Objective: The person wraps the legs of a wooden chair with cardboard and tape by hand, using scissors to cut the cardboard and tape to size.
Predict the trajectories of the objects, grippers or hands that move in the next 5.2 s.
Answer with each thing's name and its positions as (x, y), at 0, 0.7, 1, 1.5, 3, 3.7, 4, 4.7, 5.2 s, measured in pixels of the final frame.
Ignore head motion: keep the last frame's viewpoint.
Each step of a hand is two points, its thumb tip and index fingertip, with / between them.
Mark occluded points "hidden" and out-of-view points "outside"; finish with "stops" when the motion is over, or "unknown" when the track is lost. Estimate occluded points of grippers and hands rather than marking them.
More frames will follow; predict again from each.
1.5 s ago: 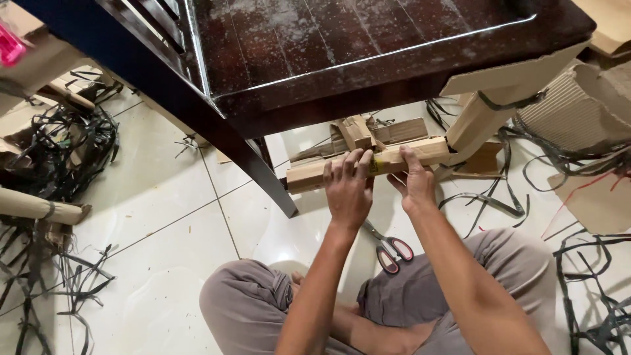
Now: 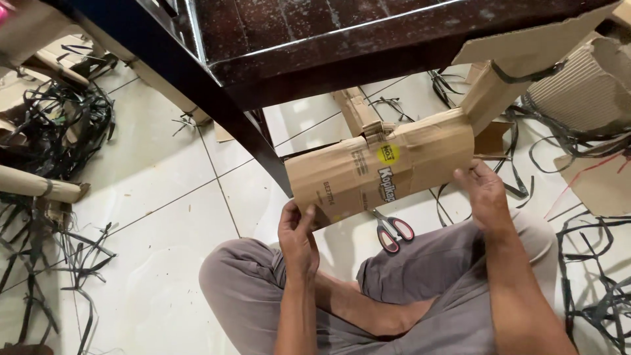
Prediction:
Kopikap printed cardboard piece: (383, 168) (388, 194) (377, 204) (365, 220) (379, 230) (373, 230) (375, 232) (372, 236) (369, 237)
black and red handled scissors: (387, 225) hidden hidden hidden (414, 339) (406, 333) (405, 317) (399, 309) (395, 302)
left hand: (313, 205)/(305, 197) (340, 277)/(327, 254) (361, 290)/(353, 276) (382, 318)/(370, 288) (389, 292)/(374, 274) (386, 294)/(374, 277) (388, 295)/(376, 277) (382, 285)/(378, 275) (382, 289)/(379, 283)
right hand: (456, 170)/(456, 162) (393, 244)/(396, 235) (402, 251)/(408, 233) (429, 301)/(418, 281) outside/(419, 342) outside/(411, 349) (416, 340)/(407, 326) (413, 320)/(403, 327) (407, 318)/(402, 325)

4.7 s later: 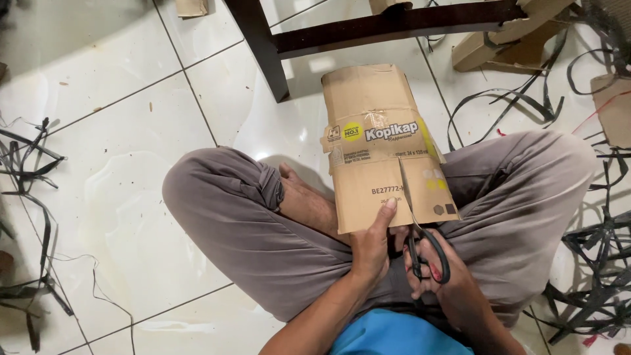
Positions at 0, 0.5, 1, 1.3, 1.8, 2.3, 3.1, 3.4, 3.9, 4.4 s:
black and red handled scissors: (415, 229) (413, 224) (413, 228) (413, 220) (405, 215) (407, 204) (400, 196) (404, 186) (402, 174) (406, 159)
left hand: (391, 202)/(385, 192) (389, 206)/(384, 200) (393, 205)/(383, 192) (390, 206)/(382, 196) (384, 210)/(375, 196) (392, 221)/(379, 202) (389, 226)/(388, 223) (393, 229)/(390, 225) (392, 231)/(386, 221) (398, 237)/(399, 233)
right hand: (420, 239)/(406, 246) (415, 237)/(407, 244) (410, 244)/(422, 226) (417, 231)/(409, 249) (401, 233)/(393, 231) (406, 221)/(398, 217) (398, 207)/(396, 210) (400, 198)/(398, 205) (396, 184)/(396, 195) (401, 169)/(399, 176)

